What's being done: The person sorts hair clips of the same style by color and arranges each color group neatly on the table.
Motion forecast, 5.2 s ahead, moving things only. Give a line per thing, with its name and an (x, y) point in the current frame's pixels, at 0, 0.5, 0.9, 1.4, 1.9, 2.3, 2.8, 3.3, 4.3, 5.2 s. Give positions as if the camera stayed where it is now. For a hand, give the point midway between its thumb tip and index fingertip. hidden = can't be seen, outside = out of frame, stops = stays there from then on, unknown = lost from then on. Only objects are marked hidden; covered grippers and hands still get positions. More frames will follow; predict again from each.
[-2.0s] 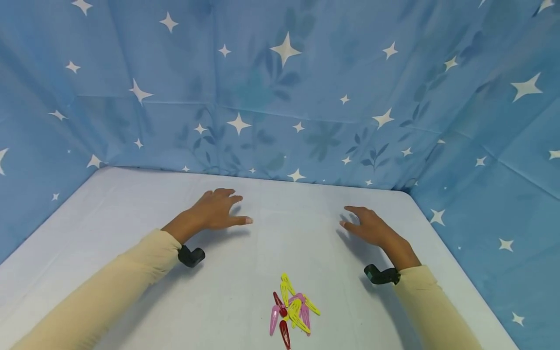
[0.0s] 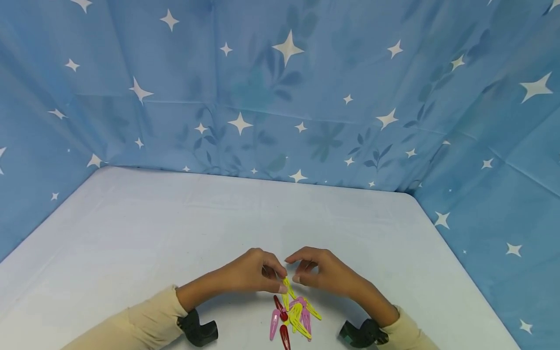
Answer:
yellow snap hair clip: (289, 288) (290, 290) (289, 284) (292, 278) (293, 277) (294, 276) (296, 274) (296, 271) (297, 249) (294, 234)
yellow snap hair clip: (286, 299) (286, 299) (286, 299) (285, 290) (286, 291) (286, 292) (283, 287) (280, 278) (265, 237) (269, 225)
left hand: (290, 287) (291, 295) (292, 297) (293, 296) (295, 298) (293, 295) (292, 288) (288, 277) (271, 232) (275, 221)
right hand: (293, 272) (288, 281) (288, 285) (292, 280) (293, 279) (293, 277) (295, 273) (297, 268) (299, 246) (297, 230)

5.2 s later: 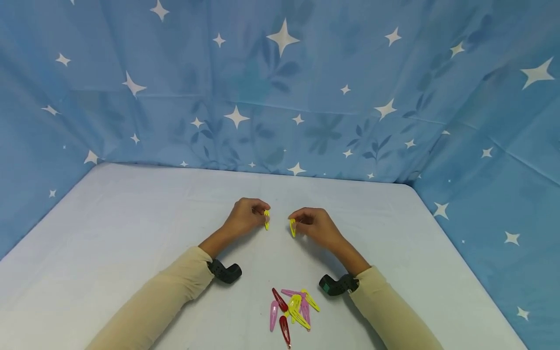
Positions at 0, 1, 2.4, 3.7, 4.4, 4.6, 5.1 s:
yellow snap hair clip: (292, 227) (287, 211) (281, 210) stops
right hand: (295, 224) (291, 208) (285, 206) (289, 219) (287, 239) (287, 246) (292, 257)

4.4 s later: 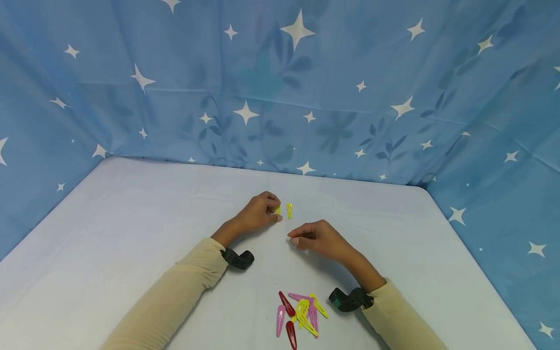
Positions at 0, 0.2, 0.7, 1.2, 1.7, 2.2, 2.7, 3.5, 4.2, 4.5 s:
yellow snap hair clip: (319, 307) (319, 307) (319, 307) (319, 307) (319, 307) (316, 302) (318, 296) (321, 287) (318, 265) (317, 256)
right hand: (295, 241) (296, 249) (301, 260) (312, 273) (317, 294) (313, 303) (317, 297) (319, 285) (319, 264) (318, 254)

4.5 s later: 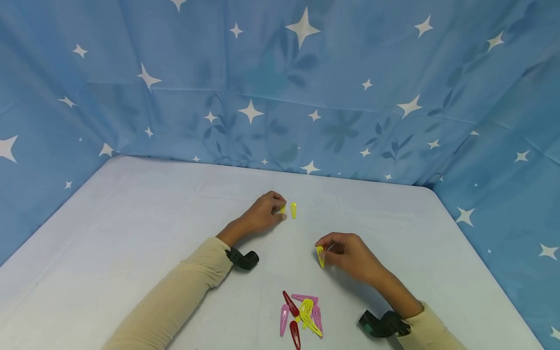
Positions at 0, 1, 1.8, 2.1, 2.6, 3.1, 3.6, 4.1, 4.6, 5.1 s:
yellow snap hair clip: (321, 256) (314, 233) (309, 222) (309, 216) (305, 209) stops
right hand: (323, 253) (315, 230) (312, 217) (313, 211) (310, 203) (306, 204) (305, 204) (309, 202) (319, 207) (318, 217)

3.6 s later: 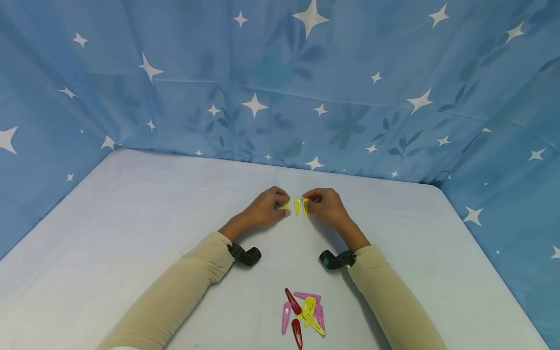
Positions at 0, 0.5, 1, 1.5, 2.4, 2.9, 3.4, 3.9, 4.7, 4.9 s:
right hand: (309, 201) (314, 199) (323, 204) (322, 214) (327, 245) (320, 265) (318, 285) (316, 296) (312, 305) (311, 305)

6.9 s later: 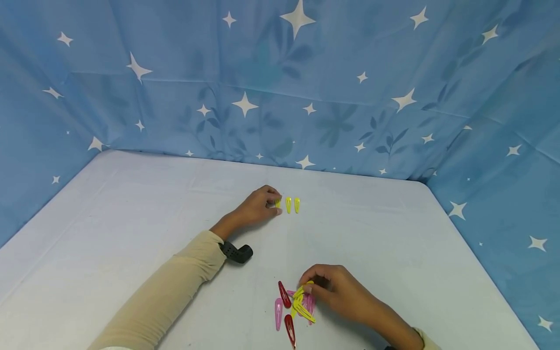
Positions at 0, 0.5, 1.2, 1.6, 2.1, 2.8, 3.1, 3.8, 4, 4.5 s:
yellow snap hair clip: (303, 289) (305, 279) (309, 266) (313, 254) (314, 241) (311, 227) (310, 222) (308, 213) (308, 211) (305, 207)
right hand: (305, 290) (309, 284) (313, 270) (314, 258) (315, 239) (315, 222) (314, 218) (313, 208) (313, 206) (310, 203)

